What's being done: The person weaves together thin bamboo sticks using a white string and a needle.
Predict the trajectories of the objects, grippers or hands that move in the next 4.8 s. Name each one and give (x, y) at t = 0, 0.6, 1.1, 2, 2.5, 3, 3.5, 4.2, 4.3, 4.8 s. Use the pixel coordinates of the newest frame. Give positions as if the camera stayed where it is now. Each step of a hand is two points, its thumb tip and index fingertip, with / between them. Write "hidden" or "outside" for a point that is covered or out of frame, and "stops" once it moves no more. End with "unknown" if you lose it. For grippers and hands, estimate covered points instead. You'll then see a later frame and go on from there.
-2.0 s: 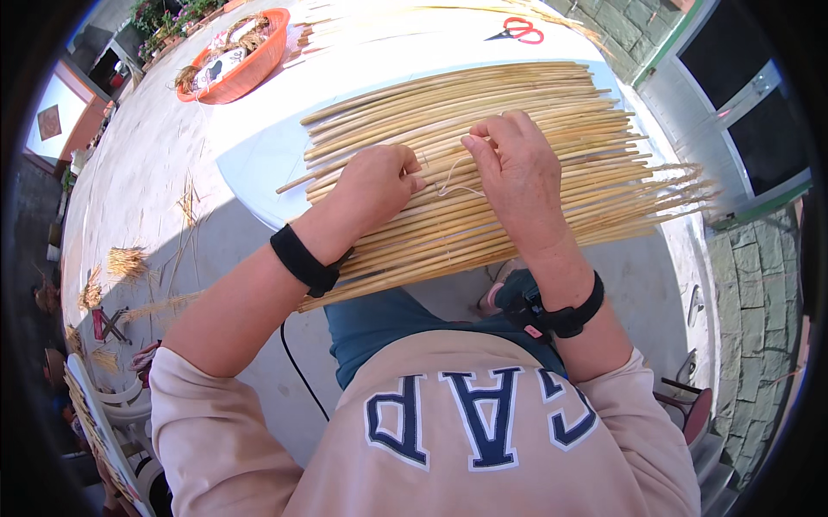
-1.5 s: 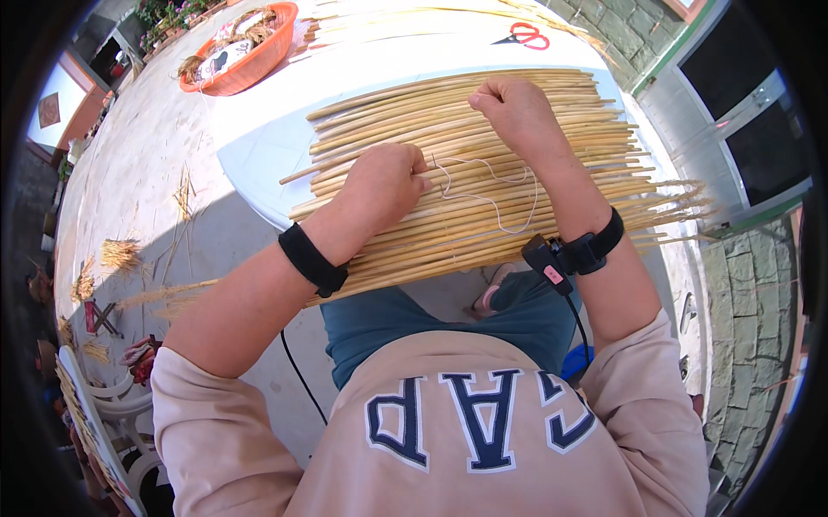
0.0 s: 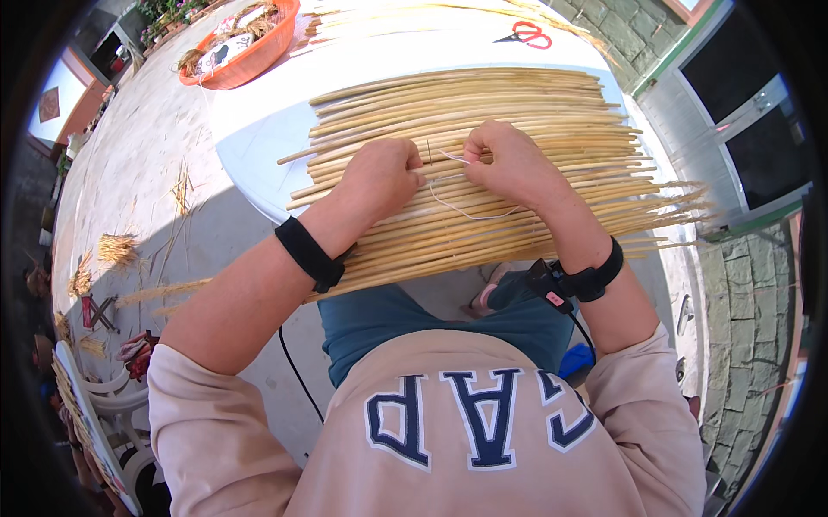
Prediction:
bamboo stick mat: (472, 178) (474, 178) (478, 180) (484, 177) (483, 167) (461, 161) (459, 159) (450, 169) stops
needle with white string: (455, 181) (447, 191) (461, 135) (499, 171) (515, 188) (497, 148) (528, 152) (447, 159) (445, 169) (444, 170)
left hand: (423, 178)/(411, 170) (425, 180)/(411, 169) (422, 188)/(418, 176) (413, 185)/(420, 164) (380, 164)/(392, 144) (376, 136)/(370, 125) (372, 125)/(371, 115) (382, 133)/(380, 124) stops
right hand: (470, 172)/(485, 168) (430, 162)/(438, 164) (488, 39)/(476, 48) unknown

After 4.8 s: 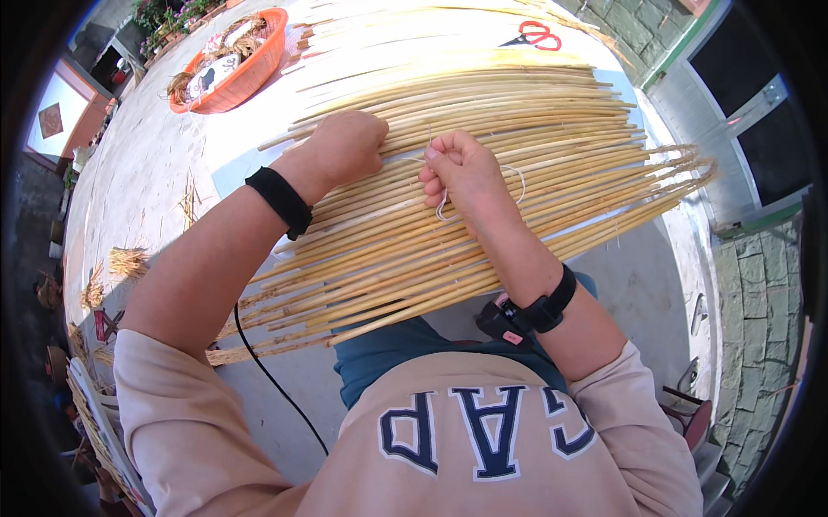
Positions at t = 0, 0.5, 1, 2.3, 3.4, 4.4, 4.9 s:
needle with white string: (442, 191) (442, 187) (478, 165) (479, 166) (481, 166) (481, 168) (492, 169)
left hand: (372, 156)/(371, 146) (383, 156)/(382, 152) (389, 155)/(383, 160) (387, 151)/(386, 157) (389, 157)/(390, 155) (390, 155)/(383, 159) (395, 166)/(385, 166)
right hand: (427, 150)/(427, 155) (427, 151)/(426, 154) (421, 184)/(415, 190) (414, 181)/(411, 187) (418, 177)/(419, 182) (418, 177)/(418, 185) (423, 187)/(422, 194)

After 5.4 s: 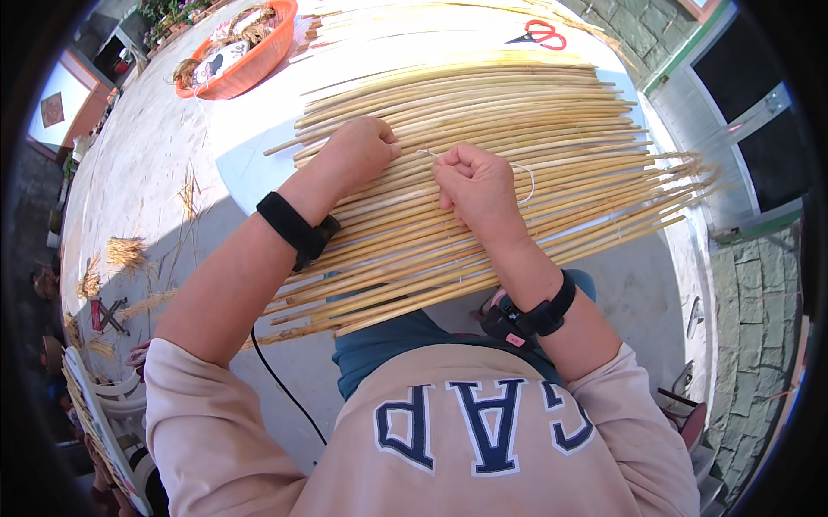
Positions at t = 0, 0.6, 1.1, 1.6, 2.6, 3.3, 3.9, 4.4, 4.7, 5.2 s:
left hand: (395, 152)/(384, 151) (396, 153)/(386, 157) (395, 152)/(387, 159) (395, 152)/(390, 158) (394, 151)/(391, 156) (395, 153)/(392, 149) (404, 145)/(403, 146) (401, 143)/(398, 146) (400, 146)/(393, 147) (398, 143)/(391, 144)

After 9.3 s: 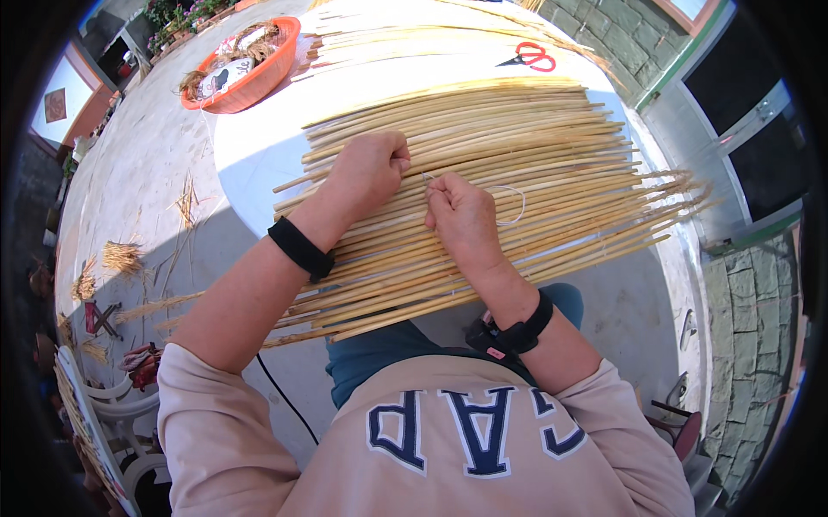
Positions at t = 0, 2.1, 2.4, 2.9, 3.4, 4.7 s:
needle with white string: (497, 187) (503, 187) (444, 186) (453, 184) (447, 189) (521, 66)
left hand: (400, 160)/(400, 160) (414, 173)/(407, 165) (412, 175)/(406, 163) stops
right hand: (432, 189)/(430, 193) (434, 181)/(430, 189) (451, 169)/(464, 159) (424, 166)/(428, 164) (421, 157)/(427, 156) unknown

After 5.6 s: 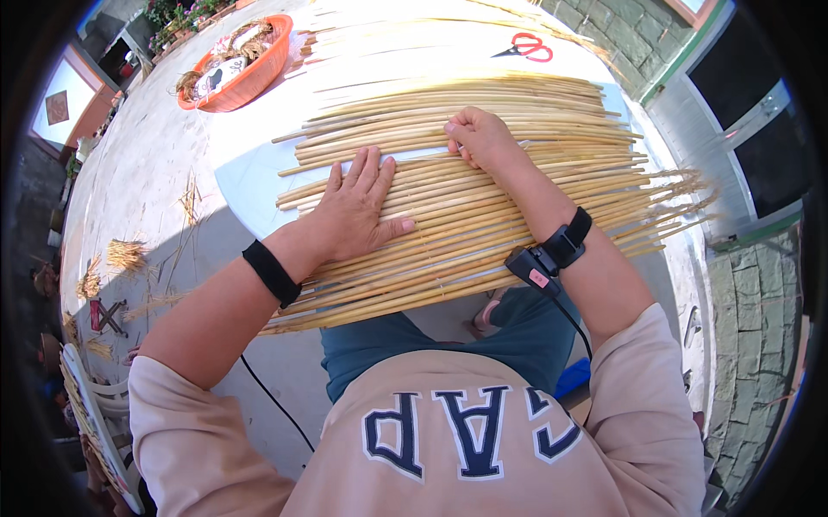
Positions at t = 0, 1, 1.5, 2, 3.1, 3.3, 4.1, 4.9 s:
needle with white string: (455, 146) (495, 155) (516, 155) (506, 158) (481, 157) stops
left hand: (404, 214)/(385, 158) (404, 290)/(430, 197) (351, 146)/(355, 138) (381, 158)/(377, 150) (390, 154)/(383, 151) (389, 153)/(383, 151) (394, 158)/(387, 146) (392, 152)/(390, 151)
right hand: (446, 129)/(449, 136) (498, 174)/(501, 173) (585, 127)/(575, 133) (527, 144)/(521, 145) (420, 183)/(417, 191) (421, 182)/(417, 191) (417, 179)/(418, 186) (417, 178)/(419, 184)

